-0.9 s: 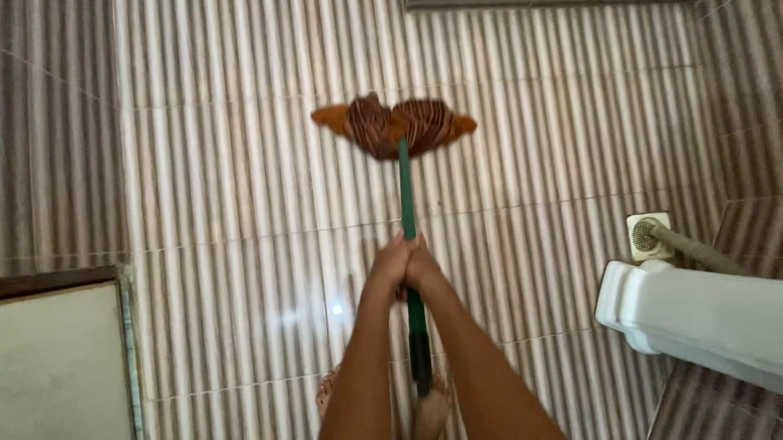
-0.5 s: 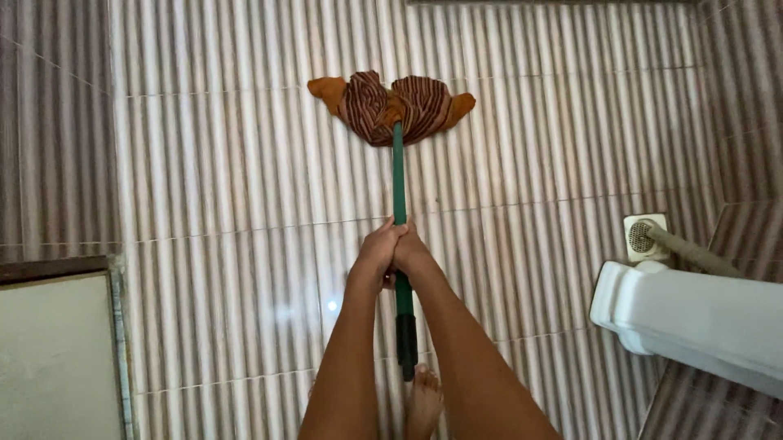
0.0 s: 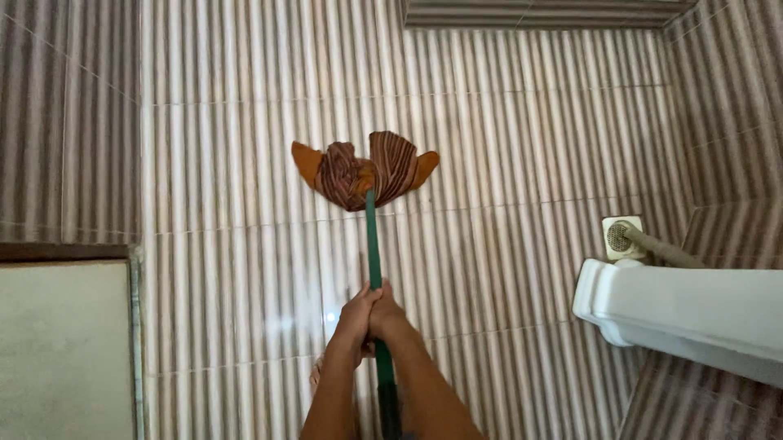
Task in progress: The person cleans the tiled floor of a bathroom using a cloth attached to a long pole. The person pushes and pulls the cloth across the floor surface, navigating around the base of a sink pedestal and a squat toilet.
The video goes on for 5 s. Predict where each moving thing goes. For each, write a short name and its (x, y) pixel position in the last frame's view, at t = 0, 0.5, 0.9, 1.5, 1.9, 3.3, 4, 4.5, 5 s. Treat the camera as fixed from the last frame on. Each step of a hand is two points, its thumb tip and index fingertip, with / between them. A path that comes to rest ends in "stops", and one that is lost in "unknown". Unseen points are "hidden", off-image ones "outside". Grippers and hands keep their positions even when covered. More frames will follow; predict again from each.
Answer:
green-handled mop with striped brown and orange cloth: (372, 220) (360, 197) (344, 165) (283, 249) (279, 204) (285, 221) (258, 207) (268, 268) (233, 215)
left hand: (378, 290)/(367, 282) (368, 258)/(360, 252) (344, 220)/(340, 215) (281, 327)/(284, 316) (289, 270)/(291, 257) (283, 258)/(283, 251) (251, 243)/(262, 243) (274, 305)/(289, 299) (242, 245)/(259, 246)
right hand: (359, 300)/(379, 279) (352, 280)/(378, 250) (324, 235)/(356, 216) (271, 345)/(302, 304) (285, 265)/(290, 254) (293, 256)/(302, 247) (266, 246)/(268, 248) (290, 302)/(292, 297) (260, 250)/(263, 238)

